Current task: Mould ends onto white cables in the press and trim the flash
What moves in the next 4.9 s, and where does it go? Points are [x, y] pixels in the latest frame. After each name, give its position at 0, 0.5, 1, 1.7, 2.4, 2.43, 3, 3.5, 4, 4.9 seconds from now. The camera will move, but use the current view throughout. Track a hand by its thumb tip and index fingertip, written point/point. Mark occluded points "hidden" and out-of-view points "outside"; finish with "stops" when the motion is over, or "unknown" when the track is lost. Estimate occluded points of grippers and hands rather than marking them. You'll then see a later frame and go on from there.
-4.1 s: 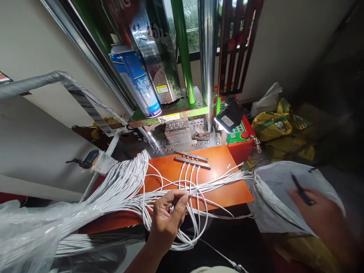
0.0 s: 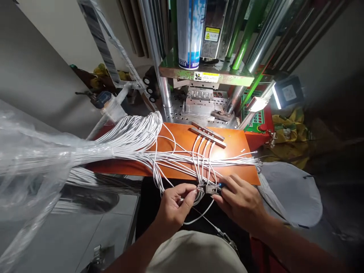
blue-handled cutters: [216, 188] [220, 188] [222, 194] [219, 189] [221, 191] [221, 191] [224, 184] [223, 188] [226, 185] [236, 158]
small bunch of white cables: [195, 199] [198, 201] [203, 201] [203, 197] [204, 196] [204, 196] [207, 195] stops
left hand: [197, 192]/[201, 195] [201, 196]/[204, 201] [204, 196]/[206, 201] [204, 188]/[205, 195] [207, 191]/[209, 192] [207, 192]/[209, 192] [212, 192]/[213, 192] [209, 191]/[211, 199] [209, 189]/[211, 196] [210, 184]/[212, 192]
right hand: [214, 194]/[222, 200] [219, 193]/[229, 194] [221, 198]/[232, 200] [217, 194]/[222, 197] [220, 196]/[227, 203] [221, 197]/[228, 204] [222, 189]/[227, 193] [222, 193]/[230, 198] [223, 189]/[232, 197] [232, 163]/[236, 168]

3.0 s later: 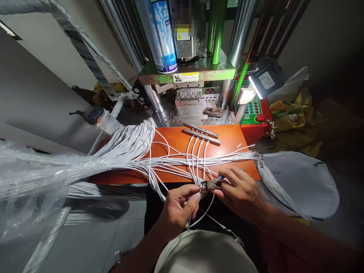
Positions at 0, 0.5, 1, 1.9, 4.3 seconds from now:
blue-handled cutters: [217, 184] [217, 188] [219, 185] [231, 154] [237, 155]
small bunch of white cables: [198, 197] [199, 197] [198, 194] [198, 195] [216, 195]
left hand: [201, 193]/[206, 193] [200, 193]/[204, 201] [200, 191]/[204, 197] [201, 185]/[204, 193] [222, 191]/[218, 184]
right hand: [215, 189]/[222, 193] [215, 193]/[225, 197] [216, 189]/[226, 197] [225, 160]/[232, 165] [233, 175]/[236, 183]

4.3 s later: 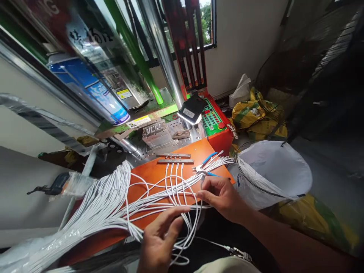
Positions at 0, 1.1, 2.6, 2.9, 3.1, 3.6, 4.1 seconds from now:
blue-handled cutters: [207, 166] [207, 166] hidden [229, 174] [209, 207] [199, 204] [200, 209]
small bunch of white cables: [187, 221] [176, 222] [165, 212] [166, 224] [175, 218] [180, 214] [180, 214]
left hand: [190, 215]/[191, 207] [167, 194]/[180, 202] [161, 220]/[169, 201] [161, 205]/[171, 210] [172, 203]/[179, 211] [181, 208]/[187, 208] [177, 210]/[184, 213]
right hand: [195, 195]/[204, 200] [219, 226]/[213, 215] unknown

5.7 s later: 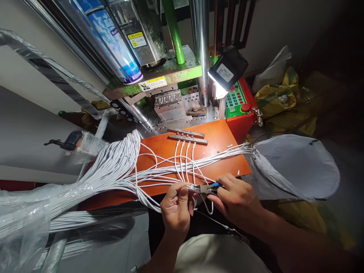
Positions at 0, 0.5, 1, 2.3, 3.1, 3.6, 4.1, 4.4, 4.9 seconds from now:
blue-handled cutters: [210, 189] [208, 192] [211, 191] [210, 205] [211, 194] [217, 194] [214, 192] [216, 199] [219, 194]
left hand: [186, 189]/[190, 187] [187, 188]/[192, 189] [190, 190]/[195, 186] [195, 195]/[199, 197] [194, 200]/[193, 192] [191, 198]/[191, 191] unknown
right hand: [209, 194]/[221, 200] [207, 196]/[216, 204] [210, 197]/[220, 203] [211, 206]/[223, 224] [211, 199]/[219, 208] [215, 201]/[225, 205] [213, 199]/[223, 202] [216, 203]/[228, 219] [219, 201]/[226, 209]

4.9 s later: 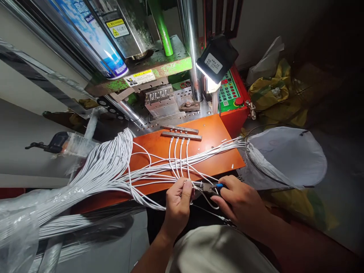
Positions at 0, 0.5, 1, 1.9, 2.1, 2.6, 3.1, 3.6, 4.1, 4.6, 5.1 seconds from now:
blue-handled cutters: [214, 188] [212, 190] [212, 192] [212, 187] [212, 185] [213, 188] [214, 185] [211, 195] [215, 185] [215, 185] [217, 198]
small bunch of white cables: [193, 190] [194, 191] [195, 191] [195, 188] [194, 186] [196, 187] [196, 187] [198, 188] [197, 188] [199, 191] [200, 196]
left hand: [191, 182]/[192, 195] [193, 184]/[194, 196] [193, 181]/[194, 195] [189, 179]/[196, 194] [190, 179]/[195, 195] [193, 178]/[196, 193] [193, 180]/[197, 194] [197, 181]/[198, 193] [193, 176]/[195, 188] [197, 176]/[198, 191] [198, 183]/[197, 200]
right hand: [214, 195]/[221, 202] [211, 195]/[220, 204] [213, 197]/[220, 214] [211, 193]/[219, 200] [212, 190]/[219, 197] [212, 192]/[222, 202] [212, 191]/[221, 197] [212, 197]/[227, 214] [214, 192]/[223, 196] [213, 192]/[222, 193] [218, 190]/[239, 210]

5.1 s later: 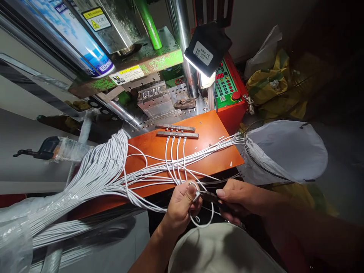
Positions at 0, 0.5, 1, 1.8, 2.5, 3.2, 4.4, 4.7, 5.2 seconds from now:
blue-handled cutters: [215, 199] [215, 187] [218, 188] [212, 187] [213, 184] [213, 182] [211, 181] [208, 184] [209, 189]
small bunch of white cables: [197, 198] [197, 193] [196, 192] [193, 187] [195, 185] [194, 184] [191, 185] [192, 186] [195, 183]
left hand: [194, 185]/[194, 201] [197, 185]/[196, 198] [193, 186]/[197, 201] [192, 181]/[194, 195] [196, 179]/[197, 192] [196, 177]/[194, 197] [191, 179]/[194, 187] [189, 177]/[193, 185] [200, 180]/[196, 183]
right hand: [216, 191]/[238, 210] [213, 195]/[224, 197] [217, 194]/[228, 204] [210, 192]/[220, 201] [212, 190]/[221, 200] [213, 187]/[221, 196] [209, 189]/[216, 191] [208, 189]/[218, 202] [210, 194]/[212, 216]

